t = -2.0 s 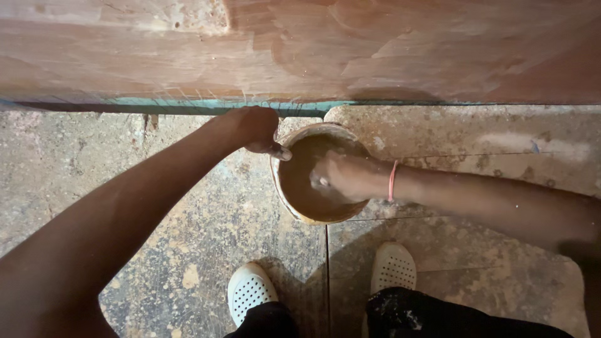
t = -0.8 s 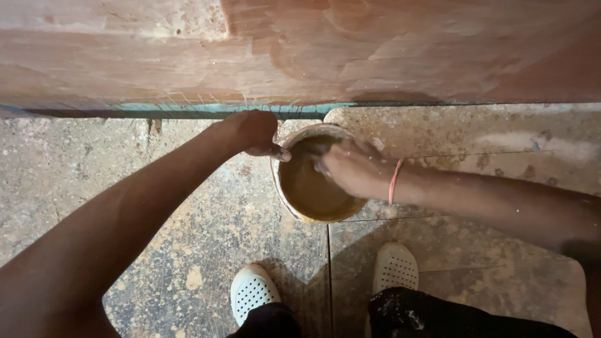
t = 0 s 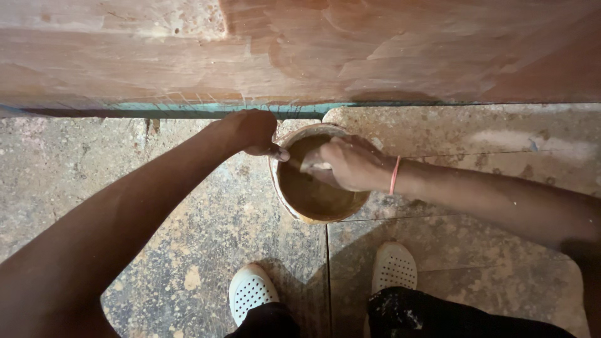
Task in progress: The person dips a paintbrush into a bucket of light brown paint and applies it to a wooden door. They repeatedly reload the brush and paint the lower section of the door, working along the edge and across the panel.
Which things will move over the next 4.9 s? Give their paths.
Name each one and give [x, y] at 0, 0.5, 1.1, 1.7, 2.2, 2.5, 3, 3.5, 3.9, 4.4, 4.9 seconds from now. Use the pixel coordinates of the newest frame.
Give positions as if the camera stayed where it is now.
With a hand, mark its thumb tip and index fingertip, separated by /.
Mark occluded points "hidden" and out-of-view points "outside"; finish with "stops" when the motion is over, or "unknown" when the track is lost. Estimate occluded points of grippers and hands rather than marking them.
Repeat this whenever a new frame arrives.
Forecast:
flat paintbrush with white handle: [313, 166] [310, 166] [321, 181] [315, 187] [311, 181] [316, 190] [316, 194] [316, 193] [314, 191] [314, 193] [312, 188]
right hand: [313, 171]/[309, 172] [327, 162]/[314, 168] [333, 181]/[328, 186] [320, 184]/[306, 184] [324, 185]/[312, 185] [328, 185]/[315, 191] [334, 189]/[316, 194] [331, 188]/[316, 195] [319, 187]/[305, 190] [314, 184]/[297, 189] [316, 176]/[291, 182]

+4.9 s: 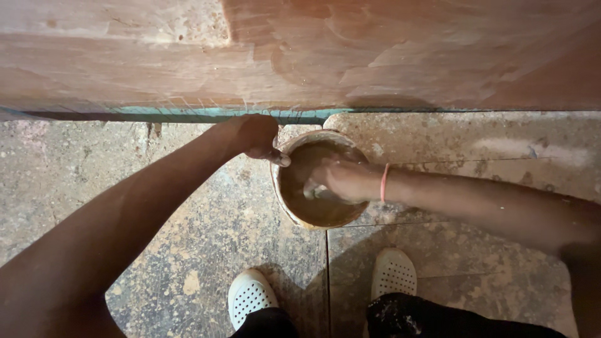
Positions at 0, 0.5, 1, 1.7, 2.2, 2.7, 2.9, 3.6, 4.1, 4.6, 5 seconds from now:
flat paintbrush with white handle: [316, 191] [313, 191] [314, 186] [308, 175] [314, 181] [318, 191] [317, 190] [313, 174] [316, 171] [317, 160] [328, 179]
right hand: [321, 179]/[296, 184] [318, 189]/[306, 189] [332, 185]/[316, 188] [329, 177]/[314, 180] [324, 184]/[314, 187] [316, 192]/[304, 192] [332, 189]/[318, 193] [335, 174]/[317, 179] [345, 171]/[324, 175] [325, 159]/[314, 166] [331, 180]/[324, 186]

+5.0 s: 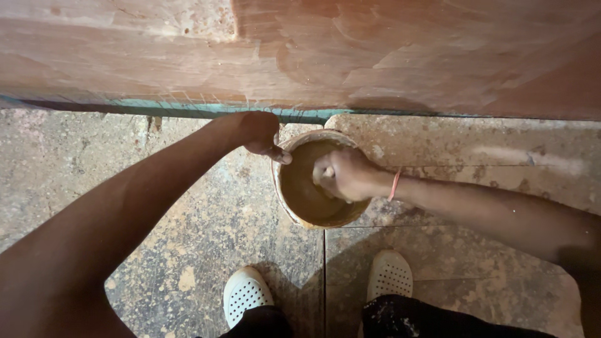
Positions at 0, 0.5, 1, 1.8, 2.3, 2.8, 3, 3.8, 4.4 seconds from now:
flat paintbrush with white handle: [328, 178] [329, 164] [320, 182] [318, 172] [327, 183] [361, 164] [385, 163] [387, 161] [413, 154]
right hand: [331, 179]/[324, 185] [334, 164]/[330, 168] [316, 185]/[310, 185] [331, 168]/[323, 174] [326, 186]/[325, 186] [407, 140]/[402, 145] [436, 137]/[432, 140] [421, 156]/[412, 130] [456, 142]/[441, 124]

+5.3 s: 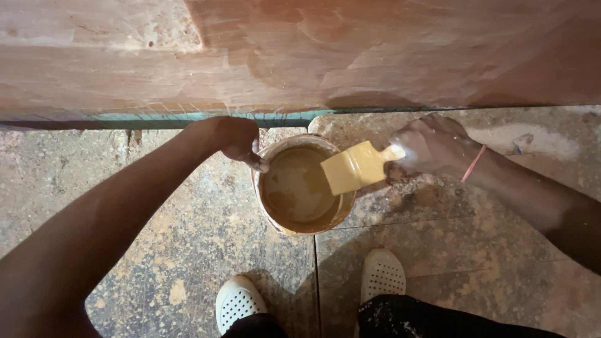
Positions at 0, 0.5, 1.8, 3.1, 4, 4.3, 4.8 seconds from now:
flat paintbrush with white handle: [370, 162] [386, 156] [401, 152] [385, 157] [363, 162] [369, 160] [327, 172]
left hand: [265, 172]/[248, 155] [266, 172]/[247, 151] [264, 172]/[247, 152] [263, 168]/[242, 152] [254, 172]/[238, 152] [247, 169]/[231, 151] outside
right hand: [389, 172]/[393, 141] [408, 160]/[405, 138] [423, 154]/[427, 136] [425, 151]/[411, 144] [402, 158]/[389, 147] [399, 162]/[393, 145] [371, 176]/[356, 168]

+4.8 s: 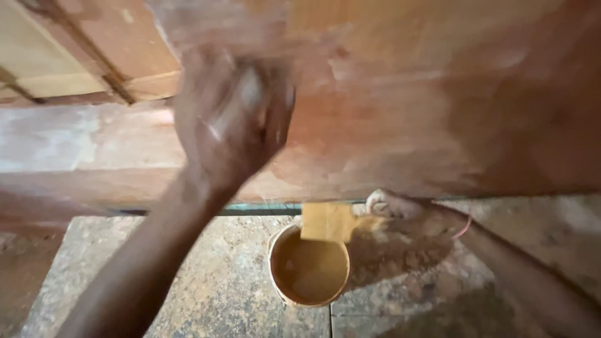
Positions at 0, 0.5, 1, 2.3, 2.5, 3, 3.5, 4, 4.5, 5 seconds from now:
flat paintbrush with white handle: [347, 223] [366, 240] [371, 71] hidden hidden outside outside hidden [278, 33] hidden
left hand: [275, 77]/[266, 81] outside outside outside outside outside outside outside outside outside
right hand: [385, 222]/[372, 217] [396, 270]/[385, 253] [451, 142]/[440, 84] unknown

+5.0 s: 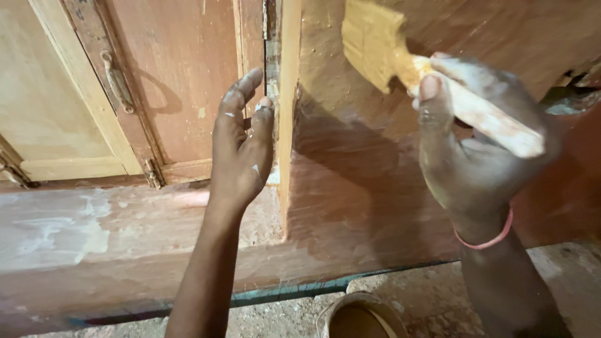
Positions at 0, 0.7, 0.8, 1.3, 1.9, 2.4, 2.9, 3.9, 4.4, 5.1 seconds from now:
flat paintbrush with white handle: [394, 58] [341, 139] [344, 134] [342, 156] outside [339, 204] [352, 173] [397, 97] [390, 120] [452, 90]
left hand: [263, 108]/[253, 75] [283, 131]/[268, 96] [282, 136]/[268, 100] [261, 120]/[254, 85] [258, 126]/[253, 93] [249, 128]/[241, 97] [258, 136]/[248, 102] [258, 133]/[250, 105] [266, 135]/[258, 103] [257, 123]/[244, 85]
right hand: [423, 75]/[424, 62] [380, 150]/[382, 149] [373, 143]/[376, 141] [374, 164]/[375, 156] [384, 72]/[373, 61] [362, 238]/[346, 222] [381, 213]/[371, 198] [418, 171]/[421, 155] [421, 172]/[408, 155] [479, 140]/[475, 128]

